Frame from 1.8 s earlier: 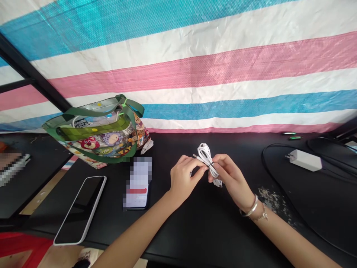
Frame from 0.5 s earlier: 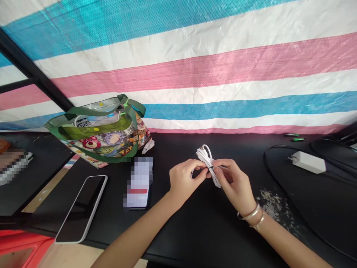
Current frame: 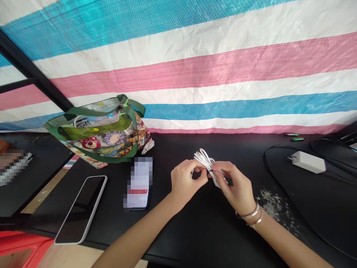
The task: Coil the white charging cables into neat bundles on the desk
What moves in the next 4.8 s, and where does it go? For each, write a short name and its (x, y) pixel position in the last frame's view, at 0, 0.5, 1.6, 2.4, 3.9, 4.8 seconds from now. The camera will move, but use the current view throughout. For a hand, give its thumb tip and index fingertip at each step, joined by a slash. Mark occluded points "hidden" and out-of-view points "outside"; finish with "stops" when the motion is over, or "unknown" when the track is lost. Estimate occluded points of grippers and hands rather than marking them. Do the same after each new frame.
white USB charging cable: (206, 162) (205, 163) (207, 164) (202, 169) (206, 166) (203, 164)
black cable tie: (211, 170) (212, 169) (214, 171) (213, 173) (211, 167) (221, 157)
left hand: (199, 170)/(204, 173) (205, 173)/(213, 174) (205, 174)/(212, 177) (204, 179)/(206, 181) (212, 180)/(212, 163) (204, 164)/(209, 157)
right hand: (216, 170)/(210, 170) (216, 166)/(213, 167) (214, 168)/(212, 171) (214, 170)/(212, 174) (214, 166)/(215, 169) (221, 157)/(220, 159)

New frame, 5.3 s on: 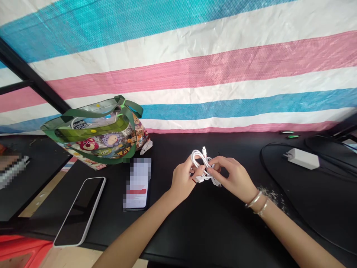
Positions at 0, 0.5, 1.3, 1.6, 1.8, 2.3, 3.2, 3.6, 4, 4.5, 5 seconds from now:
white USB charging cable: (201, 164) (203, 164) (205, 161) (227, 154) (234, 153) (226, 156) (202, 166) (202, 166) (204, 169) (210, 165) (210, 164)
left hand: (203, 167)/(204, 162) (206, 170)/(203, 163) (201, 163)/(201, 163) (194, 158)/(200, 160) (194, 157)/(200, 160) (197, 158)/(202, 159) (202, 163)/(201, 165) (206, 163)/(204, 167) (207, 162)/(201, 168) (208, 164)/(199, 171) (205, 163)/(203, 164)
right hand: (207, 165)/(208, 170) (207, 164)/(209, 171) (209, 163)/(213, 166) (226, 155)/(227, 159) (226, 153)/(227, 156) (218, 158)/(215, 161) (206, 166)/(210, 168) (208, 166)/(209, 170) (212, 164)/(211, 173) (223, 152)/(222, 161) (221, 153)/(220, 165)

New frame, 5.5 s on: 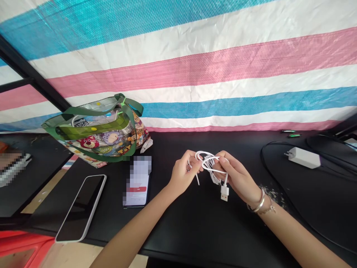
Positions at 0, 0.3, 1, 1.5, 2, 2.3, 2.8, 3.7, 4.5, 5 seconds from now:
white USB charging cable: (208, 163) (210, 164) (206, 165) (209, 166) (231, 158) (213, 167) (208, 168) (207, 168) (225, 163) (208, 174)
left hand: (202, 161)/(199, 161) (207, 168)/(202, 171) (205, 163)/(200, 168) (209, 165)/(203, 173) (201, 159)/(203, 165) (207, 161)/(207, 169) (210, 167)/(210, 174) (212, 166)/(202, 175) (199, 159)/(204, 157) (208, 168)/(207, 161)
right hand: (218, 156)/(218, 167) (217, 155)/(216, 165) (206, 162)/(204, 167) (209, 162)/(206, 170) (230, 150)/(214, 157) (214, 161)/(203, 167) (206, 167)/(208, 179) (209, 166)/(204, 170) (225, 151)/(216, 156) (206, 166)/(203, 176)

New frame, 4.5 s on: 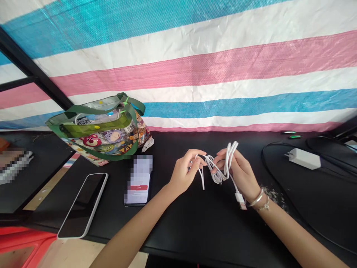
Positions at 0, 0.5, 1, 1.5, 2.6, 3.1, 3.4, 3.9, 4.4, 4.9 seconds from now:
white USB charging cable: (226, 162) (209, 173) (208, 174) (208, 173) (209, 173) (212, 168) (225, 163) (231, 159) (224, 162) (222, 163)
left hand: (201, 158)/(205, 156) (209, 167)/(209, 160) (210, 167)/(206, 164) (207, 165)/(208, 168) (210, 168)/(209, 162) (197, 158)/(204, 161) (201, 162)/(208, 168) (213, 169)/(213, 176) (222, 178)/(215, 178) (219, 178)/(215, 179)
right hand: (227, 150)/(217, 156) (208, 164)/(205, 174) (205, 167)/(203, 179) (208, 166)/(206, 178) (206, 166)/(205, 176) (213, 161)/(212, 171) (225, 153)/(221, 162) (228, 151)/(224, 154) (221, 155)/(215, 159) (218, 155)/(207, 155)

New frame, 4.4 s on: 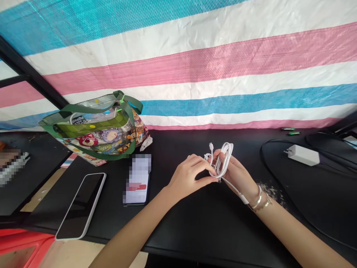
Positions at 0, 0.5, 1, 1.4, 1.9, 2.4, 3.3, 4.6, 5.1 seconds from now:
left hand: (221, 177)/(214, 176) (218, 177)/(214, 177) (220, 180)/(216, 178) (218, 177)/(217, 178) (217, 180)/(214, 180) (219, 176)/(214, 179) (222, 181)/(214, 184) (221, 177)/(213, 179) (220, 179)/(213, 179)
right hand: (220, 153)/(213, 158) (217, 153)/(206, 153) (213, 153)/(203, 152) (212, 154)/(202, 152) (210, 155)/(202, 154) (212, 154)/(205, 153) (215, 156)/(204, 155) (233, 146)/(206, 152) (232, 145)/(211, 152)

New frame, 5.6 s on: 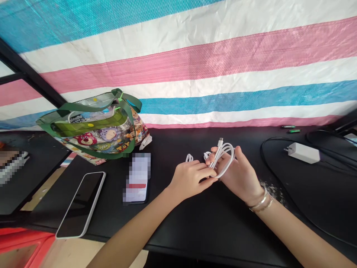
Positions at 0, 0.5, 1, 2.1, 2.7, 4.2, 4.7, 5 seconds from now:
white USB charging cable: (223, 160) (223, 162) (219, 164) (207, 152) (213, 154) (213, 153) (209, 150) (210, 151)
left hand: (215, 174)/(211, 178) (219, 181)/(209, 178) (214, 178)/(208, 178) (200, 164)/(199, 176) (208, 167)/(208, 177) (209, 162)/(204, 172) (210, 158)/(204, 168) (209, 164)/(204, 172)
right hand: (233, 142)/(212, 151) (234, 142)/(219, 157) (231, 143)/(211, 156) (212, 160)/(196, 156) (207, 165)/(202, 168) (212, 164)/(200, 162) (211, 169)/(202, 161) (213, 165)/(201, 156)

